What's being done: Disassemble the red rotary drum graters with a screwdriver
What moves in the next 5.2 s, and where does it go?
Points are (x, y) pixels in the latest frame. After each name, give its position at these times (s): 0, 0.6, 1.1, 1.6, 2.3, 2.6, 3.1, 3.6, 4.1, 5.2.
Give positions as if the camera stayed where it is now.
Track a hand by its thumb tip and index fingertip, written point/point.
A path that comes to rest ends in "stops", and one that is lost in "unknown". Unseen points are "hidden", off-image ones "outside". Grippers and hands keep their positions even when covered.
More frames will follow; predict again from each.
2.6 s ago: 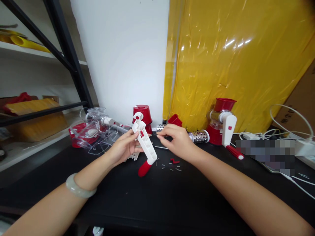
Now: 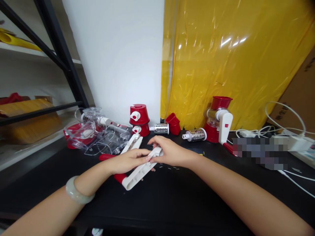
white crank handle with red grip: (139, 172) (140, 176) (130, 147) (134, 151) (134, 144) (133, 142) (132, 142) (131, 139) (130, 142) (130, 142)
small red zigzag latch: hidden hidden (144, 173) (149, 169) (150, 166) stops
flat white handle cover: hidden hidden hidden hidden (136, 150) (144, 151) (141, 149) (139, 149) hidden hidden
steel grater drum with white ends: (196, 135) (196, 135) (196, 135) (196, 135) (196, 135) (196, 135) (196, 135) (196, 135) (195, 135) (190, 129)
left hand: (154, 159)/(158, 163) (147, 180)/(161, 152) (138, 139)/(141, 128) (138, 145)/(140, 134) (134, 145)/(135, 133) (133, 146)/(134, 134) (136, 142)/(133, 132) (135, 140)/(132, 132) (146, 147)/(150, 139) (143, 145)/(146, 137)
right hand: (151, 162)/(148, 147) (154, 168)/(151, 155) (155, 139)/(154, 132) (151, 173)/(150, 170) (151, 171)/(152, 166) (151, 171)/(152, 166) (144, 166)/(140, 158) (149, 158)/(143, 152) (198, 134)/(195, 126) unknown

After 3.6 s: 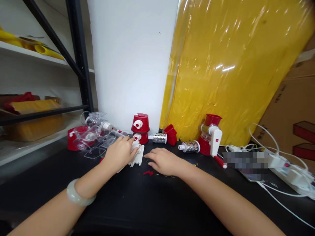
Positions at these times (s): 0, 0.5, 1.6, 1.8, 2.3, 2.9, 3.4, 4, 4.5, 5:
steel grater drum with white ends: (191, 147) (190, 146) (187, 141) (186, 140) (187, 139) (185, 139) (189, 139) stops
red grater base with white knob: (205, 146) (205, 146) (205, 146) (205, 146) (205, 146) (205, 146) (205, 146) (208, 145) (225, 136) (220, 146)
clear plastic grater housing: (207, 130) (207, 130) (207, 130) (207, 130) (207, 130) (207, 130) (207, 130) (215, 130) (235, 116) (194, 115)
red food pusher: (213, 120) (213, 120) (213, 120) (213, 120) (213, 120) (213, 120) (213, 120) (222, 120) (240, 99) (175, 96)
white crank handle with red grip: (216, 143) (216, 143) (216, 143) (216, 143) (216, 143) (216, 143) (216, 144) (221, 145) (247, 144) hidden
steel grater drum with white ends: (207, 130) (207, 130) (207, 130) (207, 130) (207, 130) (207, 130) (207, 130) (214, 129) (232, 117) (192, 113)
left hand: (138, 146)/(136, 138) (148, 154)/(152, 147) (145, 151)/(149, 145) (145, 151)/(149, 145) (146, 152)/(149, 145) (145, 151)/(149, 145) (146, 152)/(149, 145) (145, 152)/(149, 146) (155, 153)/(159, 137) (193, 120)/(180, 110)
right hand: (149, 164)/(144, 158) (194, 145)/(191, 138) unknown

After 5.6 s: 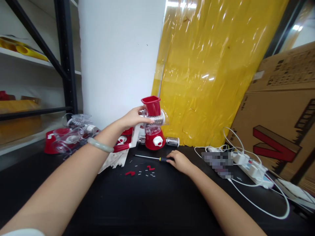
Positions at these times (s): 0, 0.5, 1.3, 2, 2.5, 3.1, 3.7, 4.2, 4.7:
red grater base with white knob: (155, 140) (154, 143) (153, 149) (153, 149) (154, 150) (152, 151) (151, 151) stops
clear plastic grater housing: (155, 118) (158, 128) (158, 132) (158, 130) (158, 130) (157, 131) (156, 131) (156, 131) (158, 132)
red food pusher: (152, 106) (158, 117) (161, 116) (185, 143) (183, 142) (180, 141) stops
white crank handle with red grip: (134, 137) (139, 134) (140, 139) (141, 139) (142, 139) (139, 140) (138, 141) (133, 143) (136, 144)
steel grater drum with white ends: (156, 119) (160, 130) (160, 133) (159, 133) (159, 133) (158, 134) (157, 133) (158, 134) (160, 134)
black and yellow screwdriver: (161, 159) (172, 154) (170, 149) stops
left hand: (154, 122)/(153, 110) (156, 131)/(158, 121) (158, 136)/(159, 128) (156, 136)/(156, 127) (150, 138)/(148, 132) (147, 138)/(148, 132) (147, 138)/(149, 133) (147, 140)/(150, 133) (148, 139)/(147, 132)
right hand: (167, 161)/(166, 158) (179, 154)/(177, 153) (165, 114)/(165, 115) (183, 137)/(184, 136) unknown

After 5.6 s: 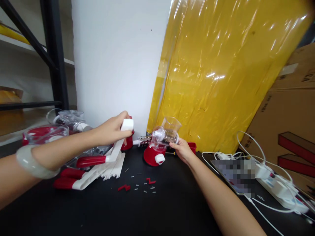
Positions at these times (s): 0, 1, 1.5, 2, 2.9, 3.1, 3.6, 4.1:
white crank handle with red grip: (118, 144) outside (20, 203) (89, 201) (93, 192) (93, 194) (91, 195) (82, 195)
steel grater drum with white ends: (169, 138) (169, 142) (173, 141) (191, 144) (208, 149) (210, 149) (204, 152) (206, 155)
left hand: (131, 133)/(129, 124) outside/(1, 155) (38, 219)/(63, 198) (96, 217)/(113, 191) (99, 210)/(119, 178) (101, 211)/(121, 178) (112, 208)/(120, 177) (69, 201)/(80, 191)
right hand: (170, 144)/(169, 139) (178, 136)/(173, 136) (182, 135)/(179, 137) (195, 135)/(195, 141) unknown

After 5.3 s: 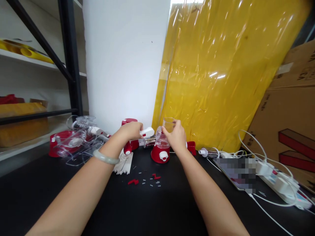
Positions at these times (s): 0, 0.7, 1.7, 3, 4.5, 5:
red grater base with white knob: (160, 154) (184, 161) (176, 163) (164, 167) (164, 157) (128, 107)
clear plastic grater housing: (164, 134) (189, 133) (181, 135) (169, 136) (192, 125) (191, 156)
white crank handle with red grip: (141, 134) (154, 152) (153, 157) stops
left hand: (142, 138)/(141, 133) (152, 155)/(156, 150) (171, 157)/(173, 142) (162, 164)/(172, 151) (161, 157)/(169, 143) (133, 104)/(121, 99)
right hand: (163, 127)/(172, 122) (186, 122)/(196, 119) (178, 127)/(188, 114) (171, 127)/(175, 114) (193, 114)/(207, 106) (186, 144)/(188, 131)

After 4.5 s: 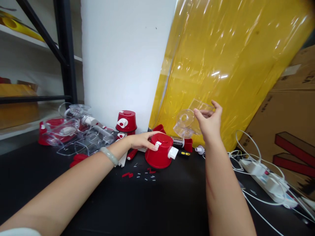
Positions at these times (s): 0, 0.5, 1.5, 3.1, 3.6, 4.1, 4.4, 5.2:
red grater base with white knob: (159, 151) (126, 96) (118, 98) (127, 105) stops
clear plastic grater housing: (191, 121) (187, 153) (176, 160) (163, 168) stops
left hand: (157, 151)/(166, 138) (131, 93)/(118, 87) (109, 76)/(131, 91) (129, 125)/(117, 108) (129, 125)/(110, 107) stops
right hand: (194, 110)/(209, 102) (184, 140)/(186, 127) (173, 146)/(176, 124) (118, 109)/(124, 97) (115, 112)/(123, 99) (118, 112)/(124, 99) (119, 111)/(124, 98) (121, 111)/(124, 99)

